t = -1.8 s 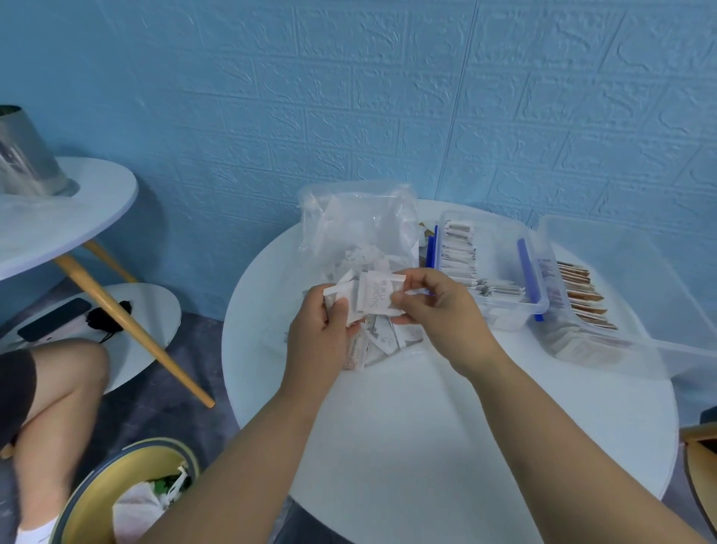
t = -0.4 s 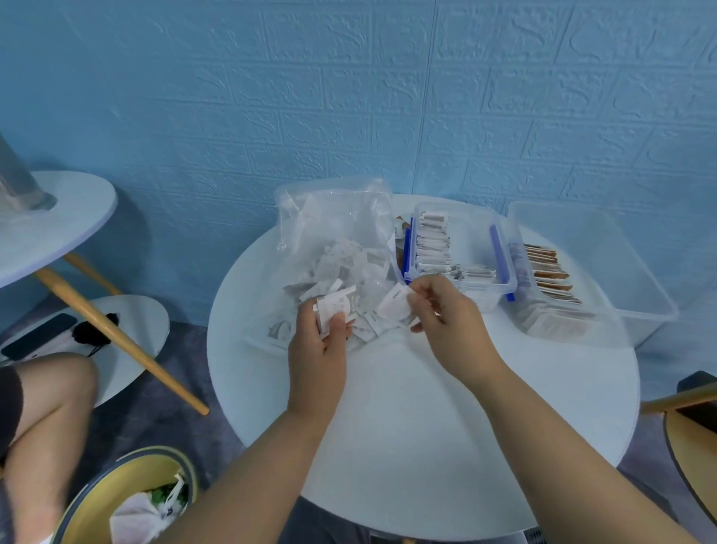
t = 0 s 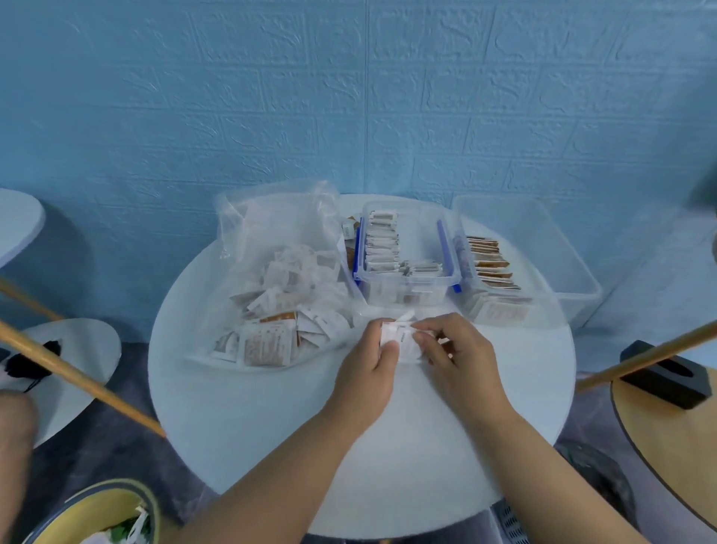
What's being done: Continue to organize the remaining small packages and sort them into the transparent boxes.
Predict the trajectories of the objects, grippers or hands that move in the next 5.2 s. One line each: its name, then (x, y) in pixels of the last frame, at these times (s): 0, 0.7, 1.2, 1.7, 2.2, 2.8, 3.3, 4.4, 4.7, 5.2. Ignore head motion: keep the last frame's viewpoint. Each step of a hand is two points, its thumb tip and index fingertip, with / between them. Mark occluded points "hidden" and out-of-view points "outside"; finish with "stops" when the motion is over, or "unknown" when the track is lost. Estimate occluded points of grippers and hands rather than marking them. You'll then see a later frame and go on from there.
stack of white sachets: (401, 340) (397, 338) (399, 339) (410, 345) (422, 250) (418, 248) (416, 256) hidden hidden hidden
stack of white sachets: hidden hidden hidden hidden hidden hidden hidden hidden (299, 334) (320, 323)
left hand: (395, 339)/(402, 323) (390, 346)/(381, 308) (397, 346)/(388, 311) (404, 348)/(393, 332) (414, 256)/(407, 245) (405, 276)/(363, 248) (411, 270)/(365, 248) (279, 345)/(273, 330) (288, 351)/(281, 337) (316, 343)/(311, 321)
right hand: (418, 333)/(414, 329) (398, 341)/(394, 313) (396, 343)/(392, 314) (403, 352)/(395, 337) (425, 263)/(421, 245) (424, 246)/(412, 234) (414, 254)/(411, 251) (328, 325)/(317, 326) (321, 333)/(312, 306) (333, 332)/(330, 313)

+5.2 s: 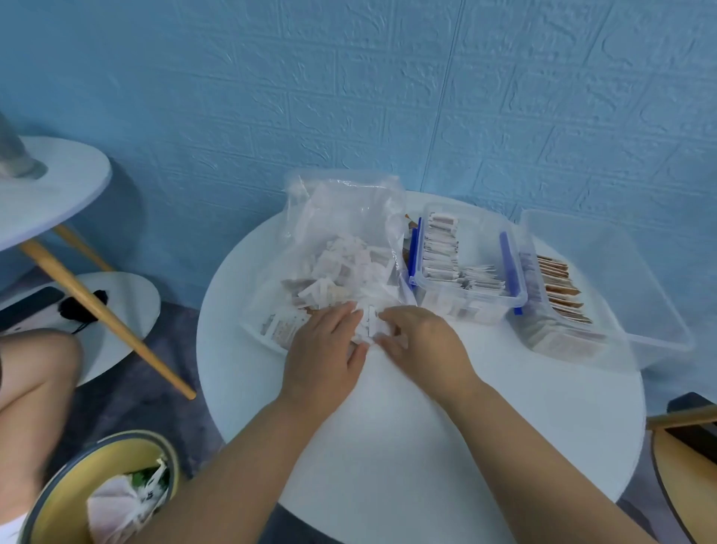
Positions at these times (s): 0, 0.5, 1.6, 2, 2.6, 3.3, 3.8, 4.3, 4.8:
stack of white sachets: (367, 323) (361, 322) (367, 329) (357, 333) (326, 324) (334, 328) (385, 389) (481, 374) (473, 375)
left hand: (362, 344)/(358, 319) (351, 347)/(349, 316) (338, 314)/(350, 316) (353, 331)/(346, 323) (321, 322)/(317, 312) (330, 326)/(324, 313) (357, 342)/(363, 325) (478, 371)/(476, 353) (467, 375)/(458, 339)
right hand: (379, 335)/(378, 314) (378, 325)/(375, 313) (391, 322)/(388, 322) (387, 317)/(381, 314) (361, 331)/(373, 307) (360, 411)/(355, 368) (387, 392)/(387, 379) (470, 381)/(498, 374) (471, 382)/(473, 339)

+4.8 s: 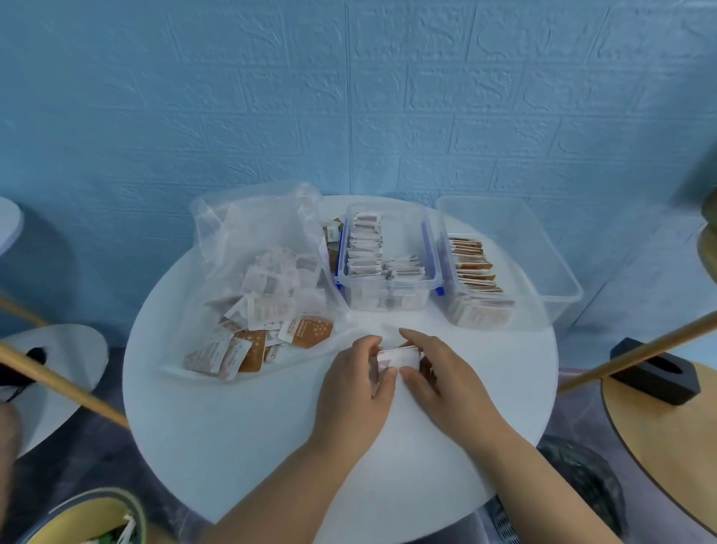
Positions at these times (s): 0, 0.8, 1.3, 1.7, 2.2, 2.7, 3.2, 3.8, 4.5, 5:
stack of white sachets: (398, 359) (402, 329) (408, 225) (400, 239) (400, 246) (400, 253) (402, 252) hidden hidden hidden
left hand: (394, 360)/(383, 328) (392, 327)/(385, 300) (383, 257)/(369, 232) (385, 261)/(351, 244) (393, 273)/(347, 242) (395, 275)/(346, 239) (390, 271)/(350, 237) (243, 353)/(240, 342) (254, 375)/(249, 360) (220, 337)/(220, 331)
right hand: (400, 366)/(396, 325) (399, 341)/(392, 323) (415, 226)/(409, 214) (407, 234)/(400, 227) (403, 246)/(398, 240) (393, 251)/(391, 250) (391, 238)/(389, 238) (294, 335)/(285, 332) (265, 337)/(263, 297) (261, 322)/(266, 321)

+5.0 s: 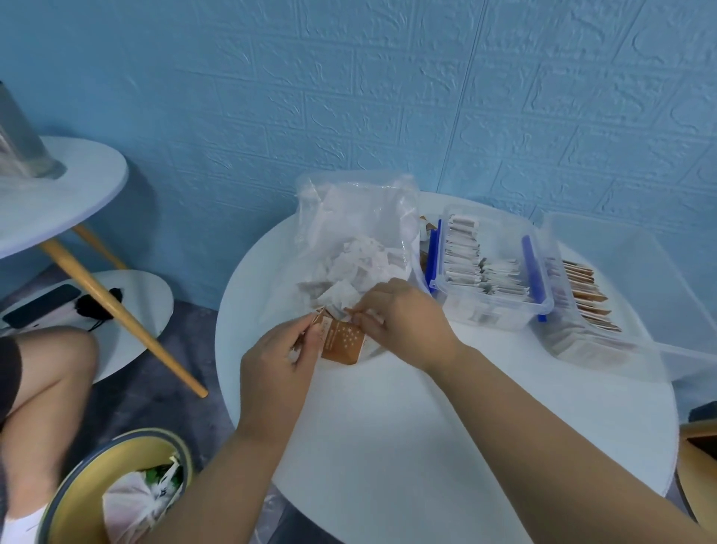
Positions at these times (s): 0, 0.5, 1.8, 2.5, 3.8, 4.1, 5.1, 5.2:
stack of brown sachets: (336, 332) (358, 310) (442, 345) (464, 388) (576, 305) (625, 249) (568, 252) (568, 252)
left hand: (321, 323)/(316, 316) (323, 303)/(330, 306) (415, 339)/(417, 322) (457, 395)/(464, 349) (559, 313)/(542, 276) (595, 302)/(578, 261) (591, 303)/(561, 286) (591, 299)/(559, 288)
right hand: (354, 314)/(356, 313) (388, 288)/(386, 294) (462, 348)/(464, 340) (464, 389)/(469, 347) (572, 319)/(570, 293) (628, 258)/(624, 238) (565, 253)/(556, 251) (560, 252)/(553, 251)

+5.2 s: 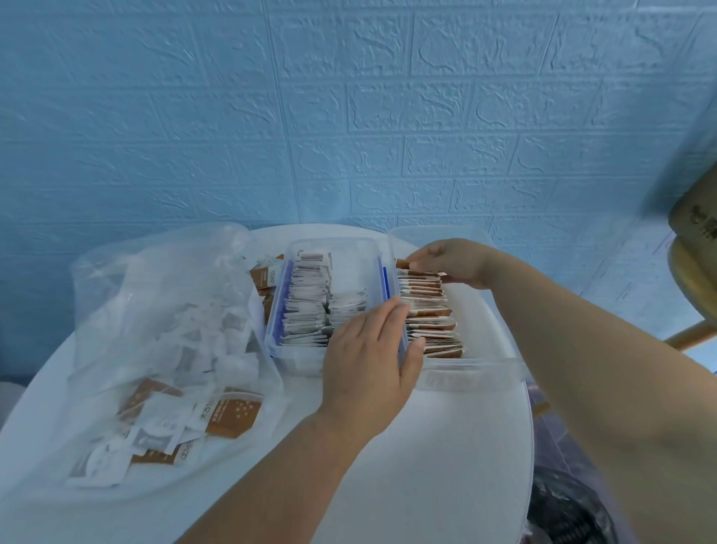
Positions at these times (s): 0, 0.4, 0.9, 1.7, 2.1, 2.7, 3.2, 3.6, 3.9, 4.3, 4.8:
stack of brown sachets: hidden hidden hidden (225, 414) (217, 421) (181, 424) (157, 448) (139, 444) (109, 451) (135, 449) (85, 427)
left hand: (417, 327)/(401, 314) (423, 331)/(407, 306) (223, 436)/(246, 421) (175, 459)/(147, 412) (106, 445)/(112, 425) (116, 449)/(131, 424) (149, 463)/(147, 428) (137, 456)/(127, 413) (106, 444)/(92, 428) (125, 444)/(131, 413) (68, 433)/(58, 424)
right hand: (410, 268)/(405, 267) (405, 262)/(402, 265) (258, 383)/(250, 384) (204, 436)/(204, 387) (208, 426)/(201, 401) (176, 401)/(164, 408) (147, 473)/(150, 447) (220, 406)/(220, 387) (186, 400)/(164, 408) (120, 425)/(117, 417) (167, 467)/(186, 437)

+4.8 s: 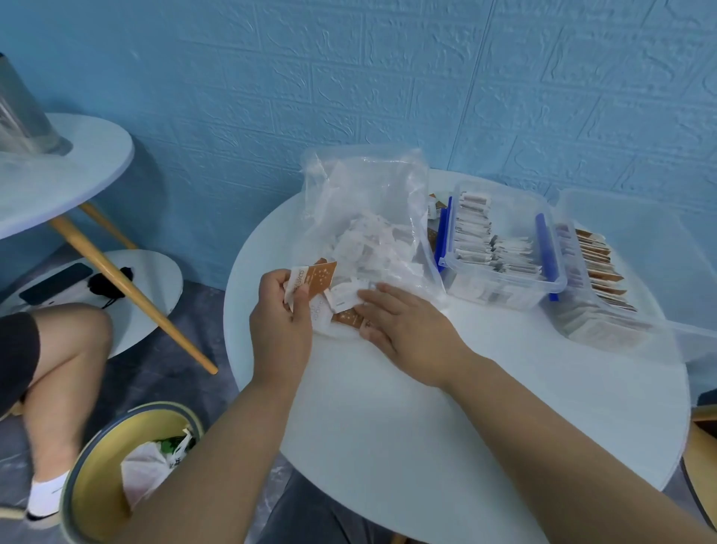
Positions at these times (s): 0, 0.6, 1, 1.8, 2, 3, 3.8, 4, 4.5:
stack of brown sachets: (311, 280) (330, 285) (329, 284) (461, 311) (489, 328) (478, 335) (647, 210) (613, 212) (580, 224)
left hand: (301, 281)/(295, 272) (318, 285)/(308, 271) (318, 286)/(308, 272) (463, 315)/(468, 300) (483, 336)/(491, 313) (474, 340)/(473, 320) (605, 268)/(594, 232) (615, 274)/(588, 255) (602, 274)/(583, 261)
right hand: (362, 328)/(360, 316) (365, 338)/(366, 317) (357, 350)/(352, 324) (476, 313)/(484, 308) (498, 336)/(520, 304) (481, 343)/(478, 311) (651, 215)/(655, 200) (624, 214)/(618, 204) (572, 224)/(574, 221)

